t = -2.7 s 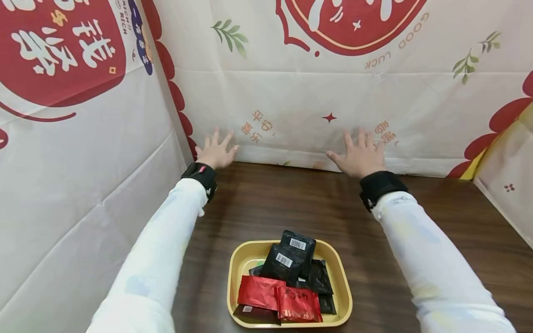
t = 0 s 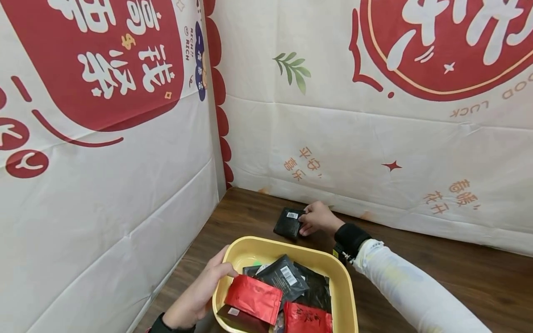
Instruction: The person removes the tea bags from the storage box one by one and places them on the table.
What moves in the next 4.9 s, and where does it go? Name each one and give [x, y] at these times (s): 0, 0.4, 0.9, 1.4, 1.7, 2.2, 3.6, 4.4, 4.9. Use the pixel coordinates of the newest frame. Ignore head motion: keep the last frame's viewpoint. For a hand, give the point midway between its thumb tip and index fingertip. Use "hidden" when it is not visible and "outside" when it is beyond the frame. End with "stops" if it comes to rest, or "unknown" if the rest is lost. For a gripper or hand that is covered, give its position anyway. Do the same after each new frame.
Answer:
small black tea bag with barcode: [289, 223] [281, 226] [268, 233] stops
red foil tea bag with gold print: [308, 320] [308, 320] [308, 320] [308, 320] [308, 320] [300, 310] [298, 256] [299, 221] [294, 223]
right hand: [312, 218] [303, 220] [307, 197] [289, 288] [290, 302] [301, 313] [305, 251] [312, 210] [309, 217]

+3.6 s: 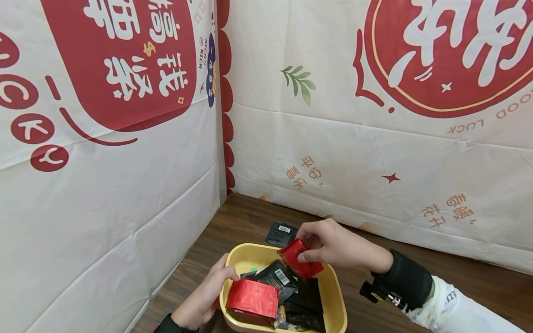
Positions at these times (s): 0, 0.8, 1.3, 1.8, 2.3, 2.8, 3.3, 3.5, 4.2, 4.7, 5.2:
red foil tea bag with gold print: [301, 258] [300, 227] [295, 228] stops
black tea bag with barcode: [277, 279] [277, 279] [277, 279] [277, 279] [277, 279] [277, 279] [277, 279] [277, 279] [270, 275] [268, 273] [267, 268]
right hand: [306, 255] [312, 217] [309, 224] [309, 220] [305, 215] [298, 220] [288, 236] [284, 247] [280, 282] [275, 275] [275, 267]

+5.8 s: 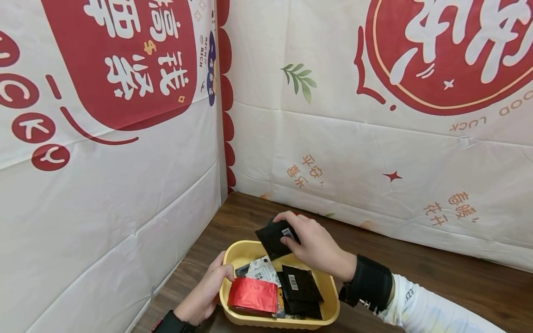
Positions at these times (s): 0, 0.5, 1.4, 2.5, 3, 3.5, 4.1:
black tea bag with barcode: [277, 239] [304, 211] [318, 233] stops
black tea bag with green label: [301, 285] [301, 285] [301, 285] [301, 285] [301, 285] [301, 285] [291, 290]
right hand: [287, 231] [315, 203] [331, 228] [325, 223] [313, 229] [292, 264] [291, 293]

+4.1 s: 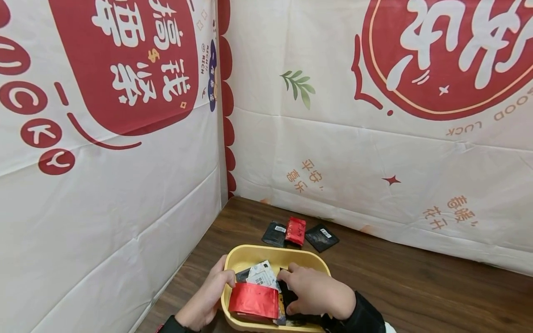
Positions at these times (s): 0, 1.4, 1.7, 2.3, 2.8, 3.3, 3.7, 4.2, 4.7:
black tea bag with green label: [291, 293] [298, 263] [310, 232] [348, 247] [353, 260] stops
black tea bag with yellow label: hidden [301, 297] [301, 297] [301, 297] [301, 297] [301, 297] [301, 297] [301, 297] [289, 295]
right hand: [291, 297] [298, 255] [312, 224] [352, 234] [366, 249] [355, 241] [328, 241] [299, 284] [292, 299]

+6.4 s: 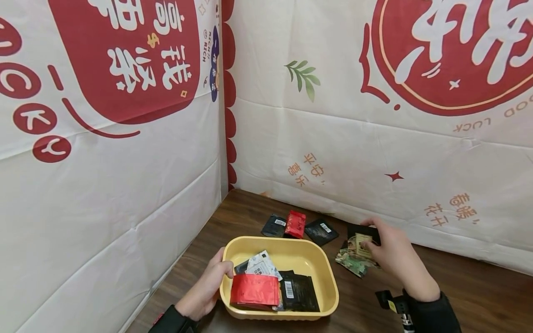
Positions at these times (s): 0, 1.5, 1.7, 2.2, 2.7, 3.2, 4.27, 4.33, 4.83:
yellow plastic storage box: [279, 278] [278, 274] [281, 278] [281, 284] [282, 285] stops
black tea bag with yellow label: [363, 244] [386, 271] stops
plain red foil tea bag: [255, 290] [255, 290] [255, 290] [253, 295] [256, 297] [251, 300] [363, 246] [386, 246] [441, 276]
left hand: [244, 260] [244, 257] [247, 260] [250, 264] stops
right hand: [370, 234] [355, 229] [316, 238] [264, 289] [276, 296] [270, 299] [387, 248] [403, 247] [458, 270]

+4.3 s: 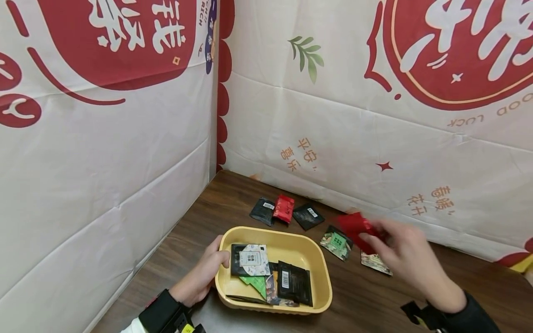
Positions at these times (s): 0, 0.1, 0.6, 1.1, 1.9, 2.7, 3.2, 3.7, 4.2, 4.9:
plain red foil tea bag: [358, 232] [379, 233] [421, 262] [419, 265] [413, 273] stops
black tea bag with barcode: [294, 283] [294, 283] [294, 283] [294, 283] [294, 283] [291, 282] [299, 290] [316, 274] [425, 277] [425, 316]
right hand: [375, 235] [390, 235] [432, 256] unknown

